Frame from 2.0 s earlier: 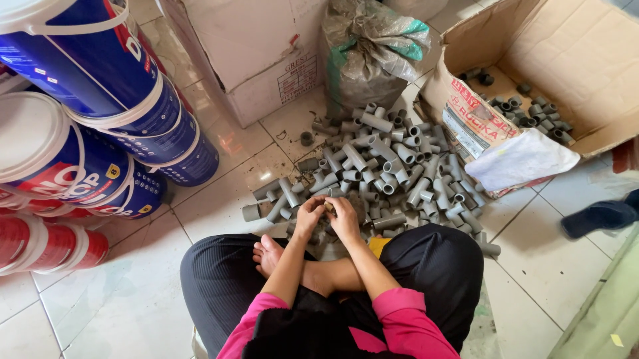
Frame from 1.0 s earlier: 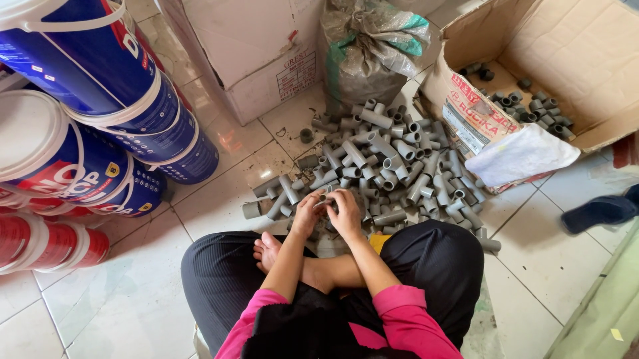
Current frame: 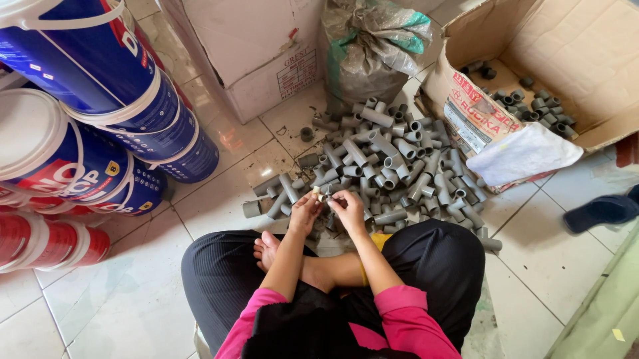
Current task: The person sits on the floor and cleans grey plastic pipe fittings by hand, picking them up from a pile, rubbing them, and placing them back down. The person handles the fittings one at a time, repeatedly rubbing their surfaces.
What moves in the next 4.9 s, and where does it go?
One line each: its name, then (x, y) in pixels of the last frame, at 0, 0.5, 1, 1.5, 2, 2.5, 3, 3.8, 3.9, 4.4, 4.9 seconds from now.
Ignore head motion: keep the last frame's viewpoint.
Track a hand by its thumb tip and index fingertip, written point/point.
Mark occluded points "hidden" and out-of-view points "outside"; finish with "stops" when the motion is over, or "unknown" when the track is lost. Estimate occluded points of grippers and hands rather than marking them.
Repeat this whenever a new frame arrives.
dirty grey-brown rag: (336, 202) (329, 205) (331, 205) (336, 204) (334, 205) (333, 206) (329, 205) (334, 207) (333, 207) (336, 218) (341, 193)
left hand: (316, 192)/(316, 191) (318, 194)/(317, 192) (326, 200)/(323, 193) (320, 196)/(319, 193) (321, 195)/(319, 195) (321, 196)/(320, 195) (320, 195)/(319, 195) (328, 201)/(321, 193) (328, 201)/(320, 192) (332, 202)/(326, 190) (311, 191)/(313, 189)
right hand: (328, 201)/(333, 196) (326, 208)/(324, 202) (331, 206)/(335, 202) (331, 203)/(334, 196) (325, 207)/(329, 199) (328, 203)/(330, 198) (327, 203)/(328, 199) (327, 207)/(331, 205) (327, 205)/(330, 204) (332, 202)/(336, 202) (343, 201)/(351, 183)

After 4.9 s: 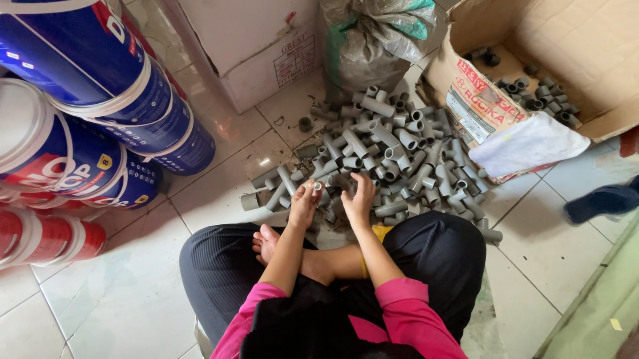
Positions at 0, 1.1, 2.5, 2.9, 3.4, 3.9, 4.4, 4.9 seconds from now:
dirty grey-brown rag: (342, 184) (331, 198) (353, 197) (347, 191) (331, 173) (326, 191) (325, 191) (323, 195)
short dark grey pipe fitting: (305, 125) (305, 125) (305, 125) (305, 125) (305, 125) (305, 125) (294, 126) (282, 141)
left hand: (311, 183)/(313, 180) (308, 185)/(304, 178) (298, 191)/(294, 184) (300, 192)/(298, 184) (295, 177)/(294, 167) (299, 138)/(298, 122) (298, 136)/(290, 127) (286, 150)/(276, 136)
right hand: (345, 193)/(353, 175) (329, 202)/(331, 193) (361, 185)/(362, 182) (353, 183)/(353, 179) (337, 180)/(341, 177) (327, 187)/(328, 184) stops

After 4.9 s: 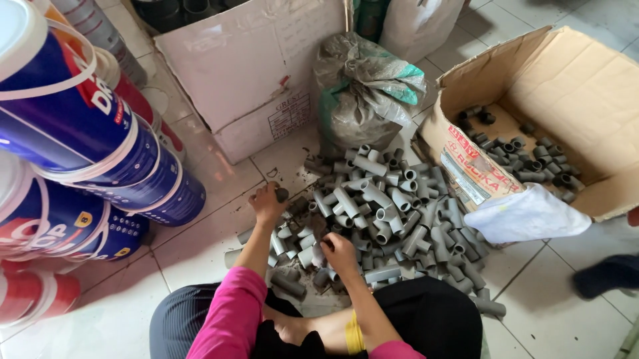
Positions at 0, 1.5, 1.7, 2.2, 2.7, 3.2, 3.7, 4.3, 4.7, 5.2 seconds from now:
dirty grey-brown rag: (319, 249) (321, 249) (321, 249) (322, 247) (322, 236) (322, 240) (324, 252) (328, 249) (331, 257) (331, 257)
short dark grey pipe fitting: (281, 194) (276, 207) (271, 198) (272, 212) (271, 210) (276, 205) (295, 212) (321, 235) (318, 232) (327, 239)
left hand: (286, 200)/(276, 187) (277, 219)/(277, 201) (278, 207)/(269, 193) (269, 215)/(279, 199) (273, 218)/(268, 203) (278, 212)/(273, 196) (301, 207)/(296, 205) (316, 229)/(316, 231) (312, 225)/(315, 231) (329, 239)/(325, 234)
right hand: (320, 243)/(323, 239) (322, 245)/(324, 241) (322, 246)/(324, 241) (324, 246)/(325, 241) (324, 246)/(326, 242) (324, 247)/(326, 242) (324, 242)/(327, 233) (327, 237)/(330, 237) (355, 226)/(377, 208) (335, 236)/(337, 231)

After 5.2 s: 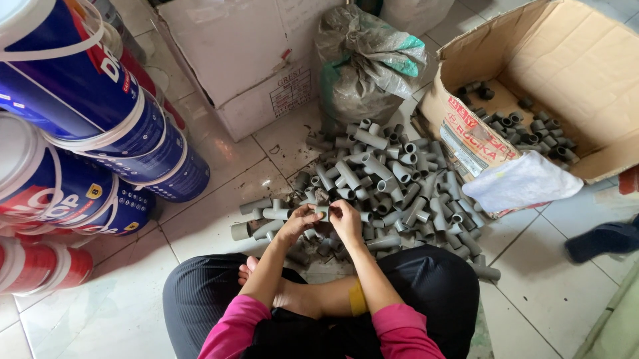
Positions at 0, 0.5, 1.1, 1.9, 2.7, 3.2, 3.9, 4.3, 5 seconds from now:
dirty grey-brown rag: (323, 229) (323, 229) (323, 229) (329, 211) (330, 220) (329, 219) (333, 229) (324, 213) (324, 207)
short dark grey pipe fitting: (321, 212) (296, 202) hidden hidden hidden hidden hidden hidden hidden
small grey pipe fitting: hidden (329, 209) (323, 210) (304, 202) (324, 208) (324, 205) (323, 205) (317, 206) (317, 205)
left hand: (324, 214)/(320, 210) (309, 207)/(297, 194) (327, 215)/(322, 205) (308, 197)/(308, 198) (327, 207)/(325, 202) (323, 203)/(324, 211) (328, 208)/(325, 196) (319, 204)/(317, 211) (319, 206)/(317, 199)

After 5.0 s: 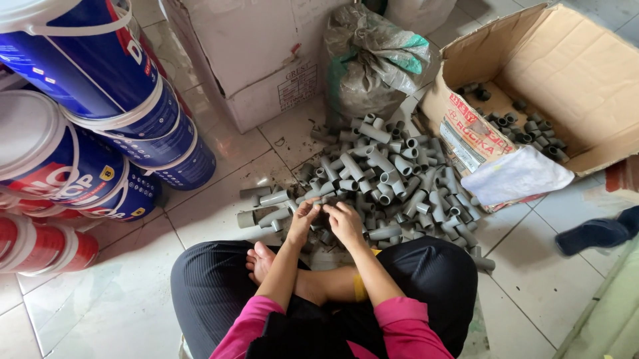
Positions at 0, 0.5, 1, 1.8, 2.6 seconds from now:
dirty grey-brown rag: (326, 204) (330, 209) (327, 209) (335, 215) (330, 207)
left hand: (319, 204)/(318, 197) (322, 207)/(318, 200) (330, 217)/(325, 214) (336, 221)/(330, 217) (334, 220)/(332, 215)
right hand: (331, 213)/(322, 207) (332, 204)/(332, 198) (326, 208)/(327, 201) stops

